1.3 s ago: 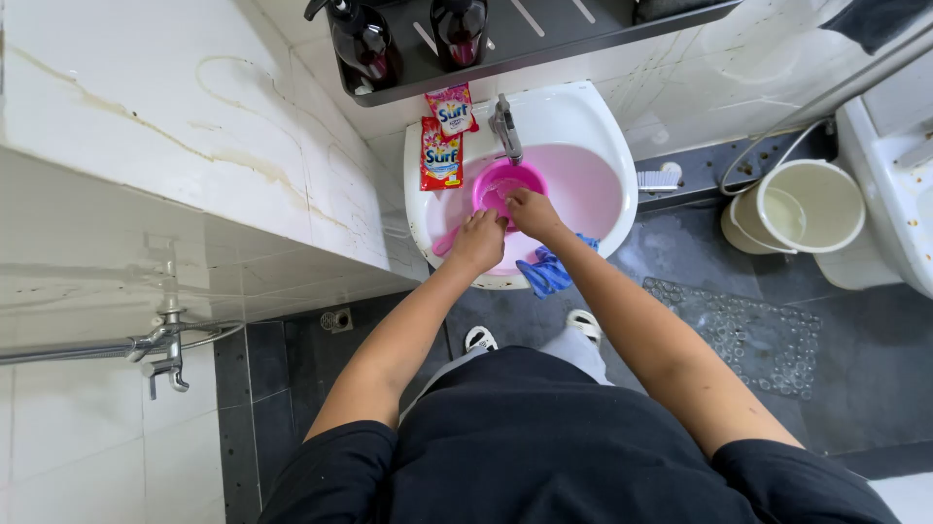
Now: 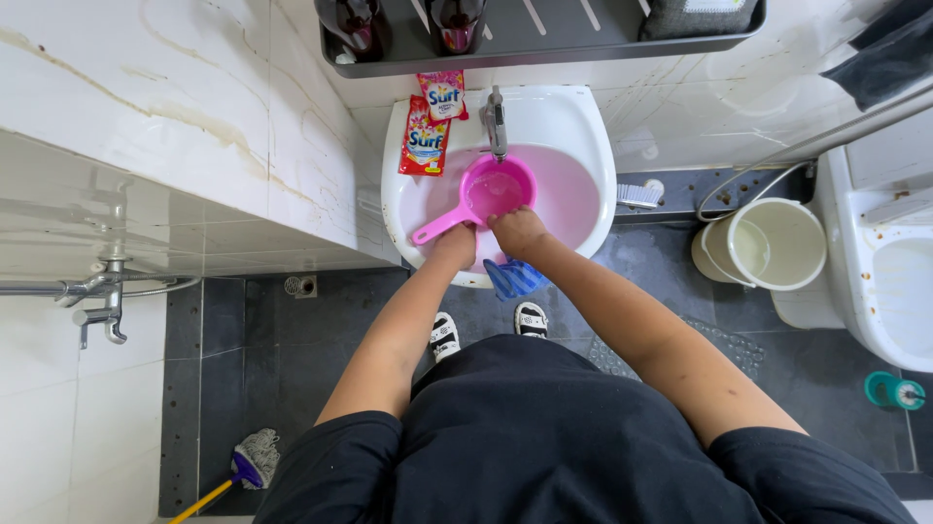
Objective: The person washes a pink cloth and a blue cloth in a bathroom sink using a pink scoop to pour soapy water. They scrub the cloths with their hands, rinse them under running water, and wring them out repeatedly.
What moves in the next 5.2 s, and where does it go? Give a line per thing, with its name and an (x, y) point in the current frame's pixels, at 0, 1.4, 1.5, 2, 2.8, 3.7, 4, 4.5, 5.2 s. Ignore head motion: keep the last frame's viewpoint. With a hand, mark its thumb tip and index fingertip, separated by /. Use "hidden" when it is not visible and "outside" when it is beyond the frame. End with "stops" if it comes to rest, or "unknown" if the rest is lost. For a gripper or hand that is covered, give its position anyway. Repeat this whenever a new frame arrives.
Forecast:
pink cloth: hidden (503, 192) (501, 194) (505, 190) (523, 170) (509, 181) (513, 174) (513, 143) (515, 158)
left hand: (469, 247)/(474, 226) (494, 170)/(497, 175) (490, 171)/(492, 172) (476, 147)/(478, 148) (500, 186)/(495, 171) (457, 189)/(444, 161) (463, 155)/(449, 137) (439, 137)/(433, 118) (447, 108)/(437, 113)
right hand: (502, 231)/(499, 228) (521, 168)/(514, 168) (521, 168)/(519, 169) (521, 164)/(517, 171) (554, 130)/(556, 115) (561, 175)/(555, 155) (558, 160)/(589, 141) (592, 127)/(599, 115) (588, 121)/(598, 119)

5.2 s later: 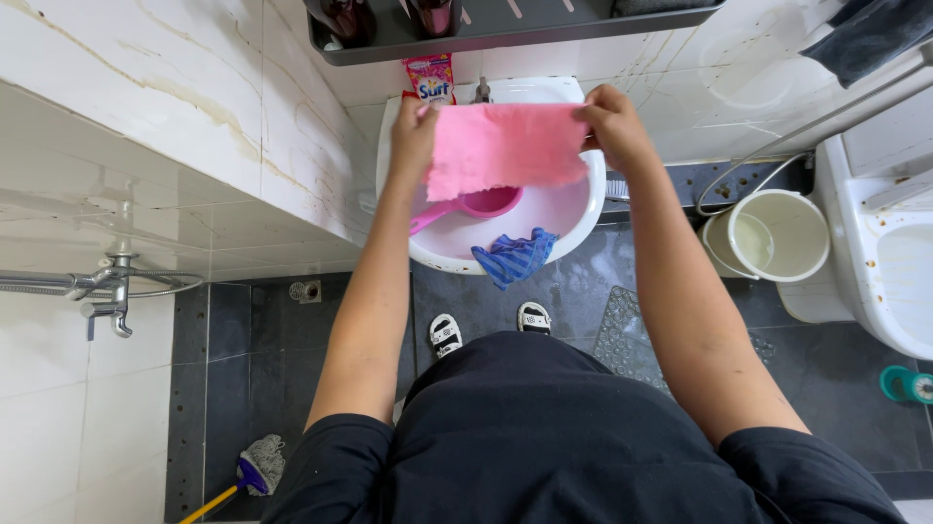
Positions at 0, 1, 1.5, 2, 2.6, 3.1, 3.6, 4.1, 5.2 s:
pink cloth: (506, 147) (518, 171) (520, 156) (537, 129) (537, 90) (537, 84) (528, 88) stops
blue striped cloth: (513, 256) (513, 256) (513, 256) (513, 256) (513, 256) (513, 256) (492, 266) (546, 230) (553, 218)
left hand: (439, 103)/(430, 108) (497, 163)/(499, 158) (487, 172)/(492, 148) (510, 125)/(498, 113) (518, 105)/(516, 92) (533, 116)/(526, 93) (521, 183)/(529, 172) (532, 233)/(531, 233) (565, 255)/(537, 224)
right hand: (575, 110)/(584, 107) (544, 159)/(535, 144) (543, 175)/(545, 144) (566, 118)/(570, 114) (555, 104)/(567, 82) (561, 102)/(560, 88) (510, 248)/(503, 235) (511, 261)/(509, 248) (542, 262)/(536, 242)

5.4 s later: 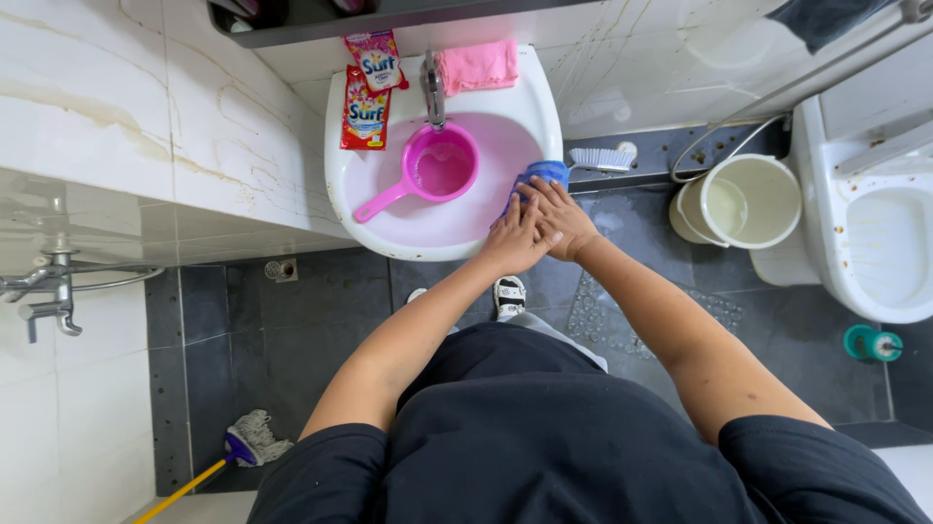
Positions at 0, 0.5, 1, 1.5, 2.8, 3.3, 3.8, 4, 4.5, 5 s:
blue striped cloth: (539, 179) (524, 117) (517, 109) (535, 155) (524, 208) (534, 161) (523, 115) (521, 119) (525, 195) (450, 223)
left hand: (557, 234)/(529, 193) (581, 141)/(540, 102) (561, 120)/(515, 108) (561, 189)/(526, 169) (496, 240)/(485, 229) (540, 210)/(523, 174) (537, 158)/(520, 123) (536, 166)/(522, 137) (522, 240)/(516, 218) (447, 252)/(436, 233)
right hand: (525, 234)/(513, 202) (525, 157)/(523, 111) (516, 153)/(514, 112) (515, 201)/(521, 167) (487, 244)/(483, 223) (532, 207)/(520, 185) (529, 154)/(508, 126) (528, 164)/(509, 139) (508, 247)/(497, 216) (430, 269)/(424, 243)

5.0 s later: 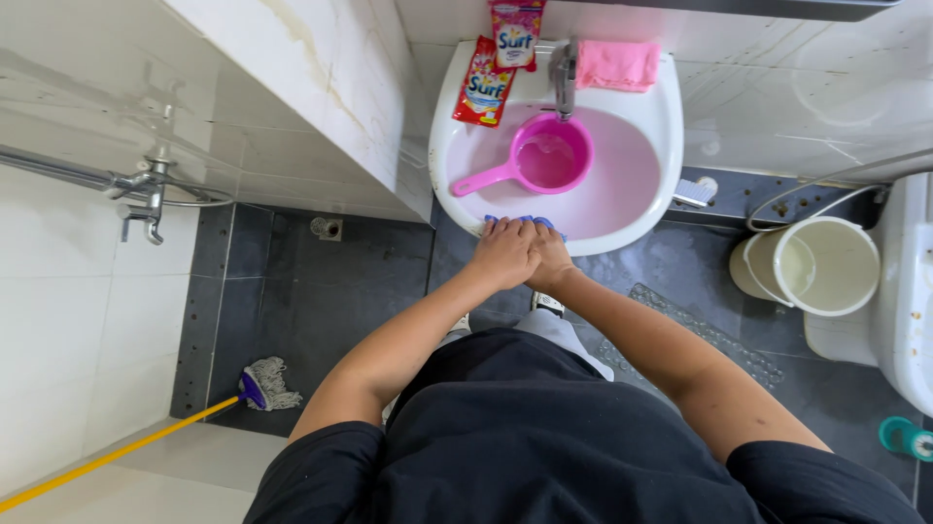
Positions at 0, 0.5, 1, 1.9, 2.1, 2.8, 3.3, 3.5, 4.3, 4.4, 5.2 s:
blue striped cloth: (525, 224) (499, 209) (501, 219) (456, 184) (453, 183) (453, 144) (451, 147) (451, 173) (495, 208) (471, 207) (444, 170)
left hand: (534, 252)/(526, 230) (486, 220)/(482, 210) (515, 253)/(509, 219) (474, 213)/(466, 185) (479, 220)/(468, 189) (460, 178)/(454, 145) (468, 181)/(462, 165) (479, 205)/(469, 189) (540, 241)/(517, 216) (516, 234)/(489, 208) (470, 193)/(452, 171)
right hand: (510, 263)/(509, 236) (464, 239)/(468, 221) (477, 259)/(474, 222) (445, 224)/(441, 189) (444, 232)/(438, 192) (439, 209)/(432, 186) (446, 204)/(443, 188) (450, 226)/(444, 207) (484, 225)/(490, 207) (482, 231)/(483, 211) (468, 238)/(454, 223)

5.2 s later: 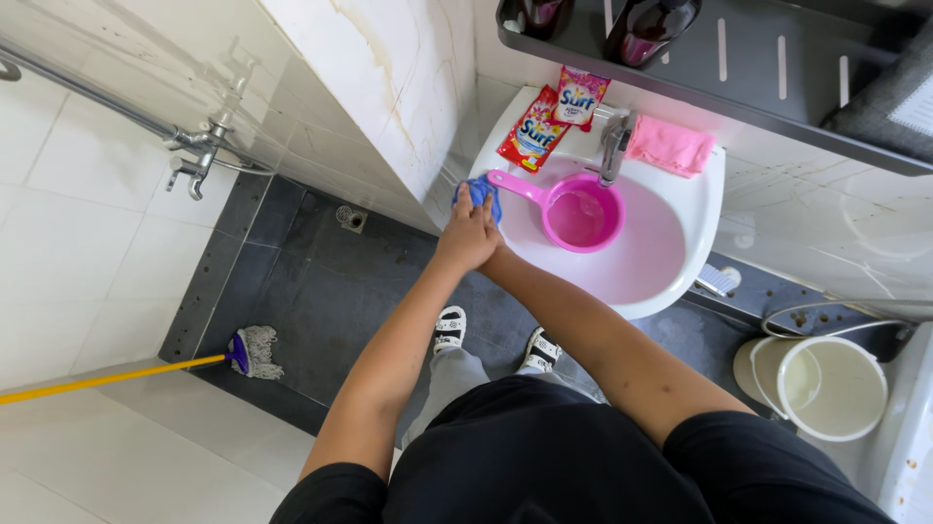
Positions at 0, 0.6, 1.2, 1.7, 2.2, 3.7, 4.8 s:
blue striped cloth: (477, 196) (530, 277) (525, 283) hidden hidden (556, 207) (560, 215)
left hand: (494, 226)/(484, 200) (567, 302)/(552, 283) (571, 299)/(557, 285) (580, 185)/(577, 197) (566, 195)/(571, 207) (556, 192)/(560, 202) (574, 194)/(581, 206)
right hand: (480, 266)/(472, 248) (520, 295)/(510, 275) (524, 304)/(519, 286) (566, 208)/(570, 194) (540, 238)/(548, 223) (542, 225)/(549, 210) (557, 217)/(572, 201)

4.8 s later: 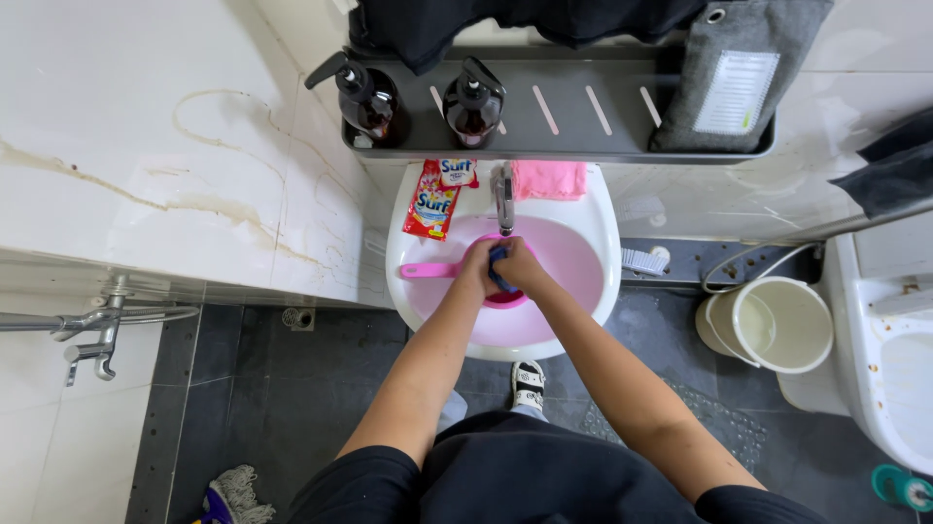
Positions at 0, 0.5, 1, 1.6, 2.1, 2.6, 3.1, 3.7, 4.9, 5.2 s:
blue striped cloth: (499, 265) (494, 262) (488, 234) hidden hidden (483, 249) (465, 214) (442, 193) (478, 155) (497, 153)
red Surf detergent sachet: (432, 202) (432, 202) (432, 202) (432, 202) (432, 202) (432, 198) (427, 200) (421, 187) (435, 153) (470, 153)
left hand: (503, 242)/(514, 249) (501, 233)/(498, 220) (508, 240)/(504, 244) (488, 246)/(490, 246) (491, 246)/(491, 244) (445, 224)/(445, 224) (413, 210)/(416, 207) (406, 187)/(405, 188) (413, 141)/(415, 138) (446, 136)/(449, 134)
right hand: (496, 269)/(504, 248) (494, 260)/(485, 253) (490, 280)/(494, 273) (490, 279)/(500, 276) (493, 276)/(502, 264) (470, 279)/(483, 257) (444, 236)/(455, 229) (425, 208)/(431, 208) (471, 139)/(478, 126) (509, 124)/(511, 122)

